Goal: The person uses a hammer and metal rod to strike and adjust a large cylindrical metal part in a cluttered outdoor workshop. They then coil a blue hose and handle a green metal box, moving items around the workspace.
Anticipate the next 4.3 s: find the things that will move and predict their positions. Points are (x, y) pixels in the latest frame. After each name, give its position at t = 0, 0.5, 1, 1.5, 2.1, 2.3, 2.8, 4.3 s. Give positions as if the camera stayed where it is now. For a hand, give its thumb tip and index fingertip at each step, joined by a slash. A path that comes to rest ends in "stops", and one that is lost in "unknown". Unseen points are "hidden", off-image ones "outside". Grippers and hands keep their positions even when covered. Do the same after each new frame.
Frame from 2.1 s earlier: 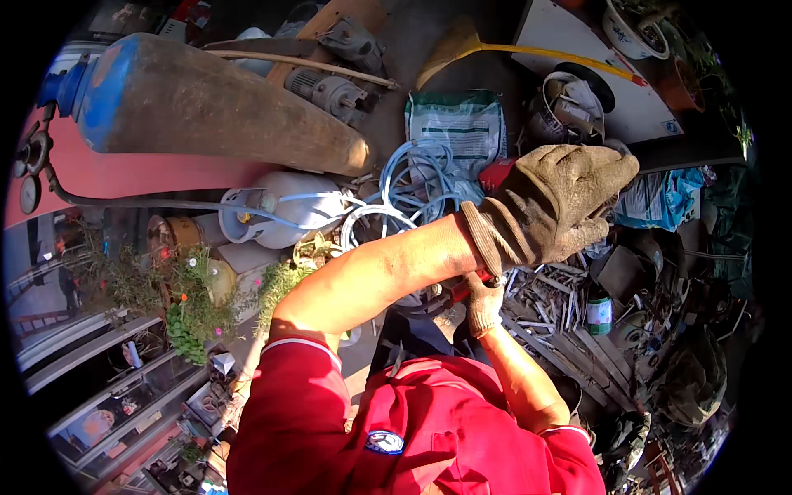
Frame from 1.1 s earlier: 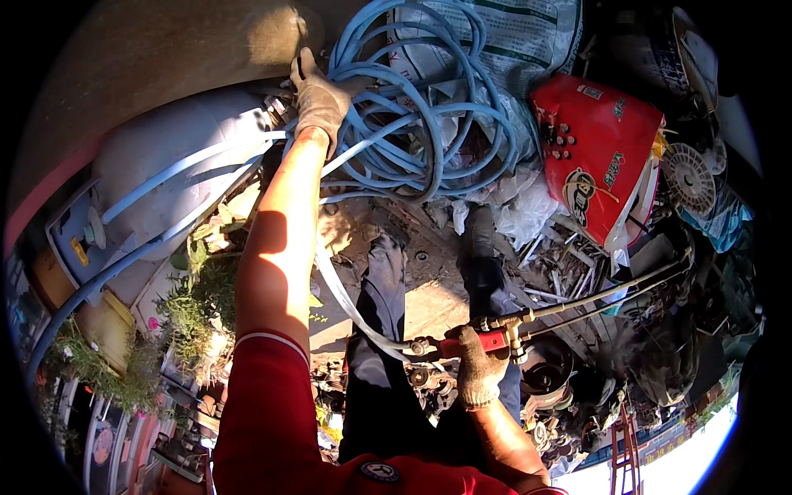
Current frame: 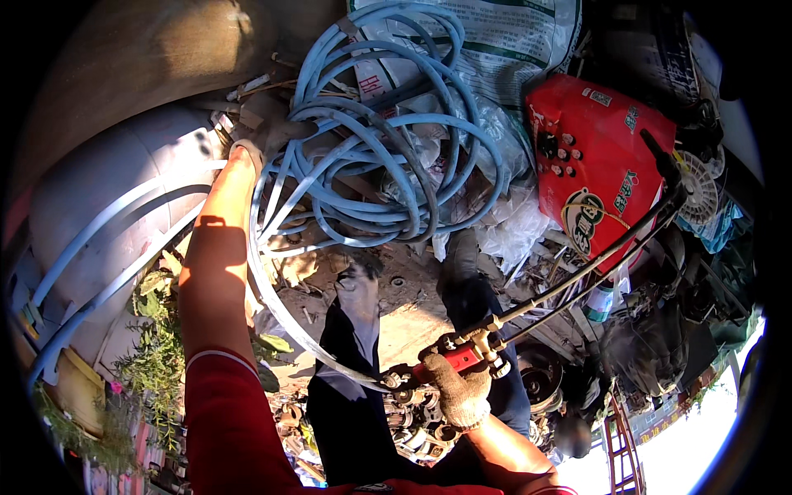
coiled blue gas hose: (384, 142) (379, 152) (440, 221) hidden hidden hidden hidden hidden
red-handled cutting torch: (476, 350) (470, 345) (482, 321) outside hidden hidden hidden hidden
left hand: (315, 126)/(313, 108) (326, 142)/(322, 125) (385, 340)/(345, 299) unknown
right hand: (431, 357)/(436, 356) (429, 355)/(440, 345) (434, 344)/(448, 317) outside unknown

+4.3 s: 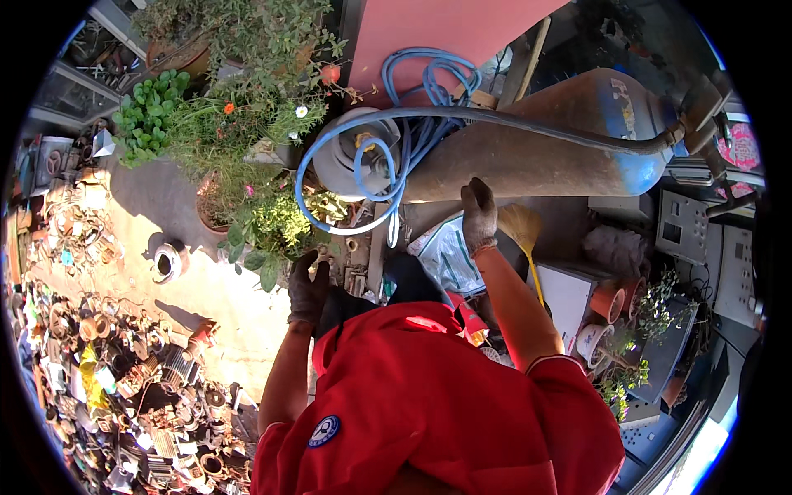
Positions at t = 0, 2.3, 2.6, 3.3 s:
gas cylinder valve handle: (730, 204) hidden hidden (704, 110)
left hand: (324, 263)/(315, 253) (329, 376)/(329, 377) (333, 353)/(334, 352) (297, 433)/(302, 428)

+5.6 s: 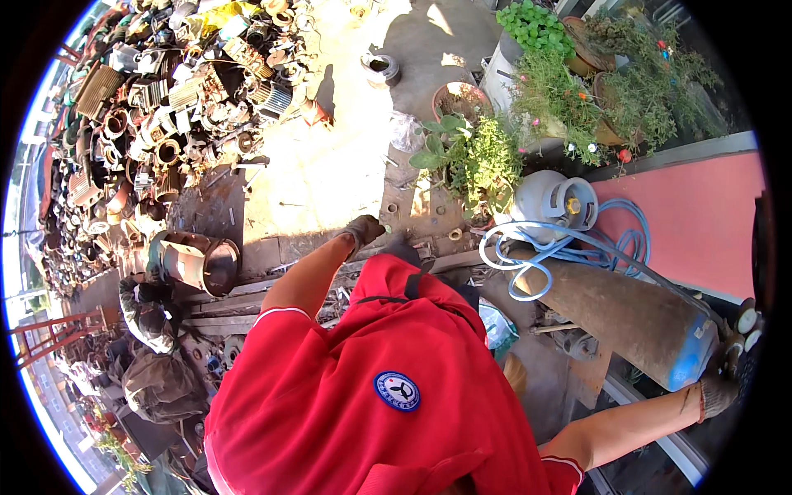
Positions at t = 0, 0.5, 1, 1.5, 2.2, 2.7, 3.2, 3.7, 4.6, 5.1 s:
left hand: (373, 234)/(373, 232) (377, 223)/(373, 220) (376, 231)/(372, 231) (367, 225)/(364, 221) (277, 255)/(282, 258) (253, 242)/(260, 244) (258, 283)/(266, 283) (202, 274)/(209, 284) (174, 273)/(178, 281) (181, 267)/(180, 271)

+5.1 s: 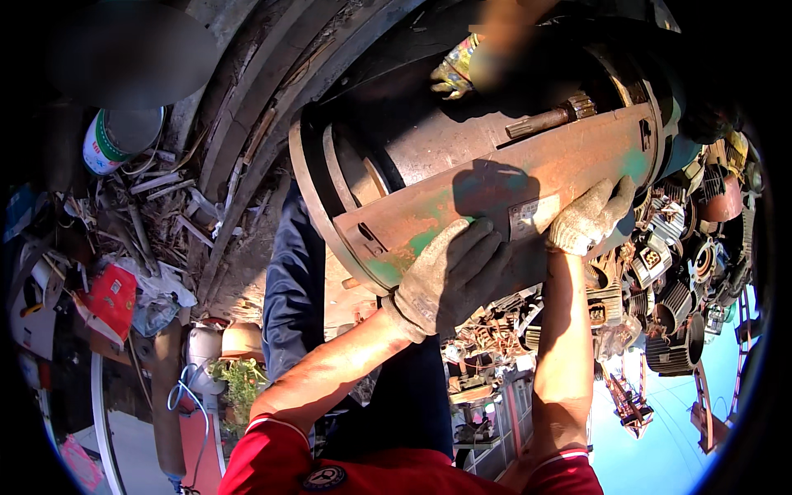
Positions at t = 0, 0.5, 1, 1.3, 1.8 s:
left hand: (486, 278)/(499, 251) (489, 271)/(501, 255) (484, 278)/(501, 245) (383, 129)/(400, 115) (426, 110)/(447, 101)
right hand: (606, 183)/(628, 180) (612, 180)/(626, 178) (604, 180)/(625, 180) (602, 186)/(621, 180) (602, 197)/(613, 186)

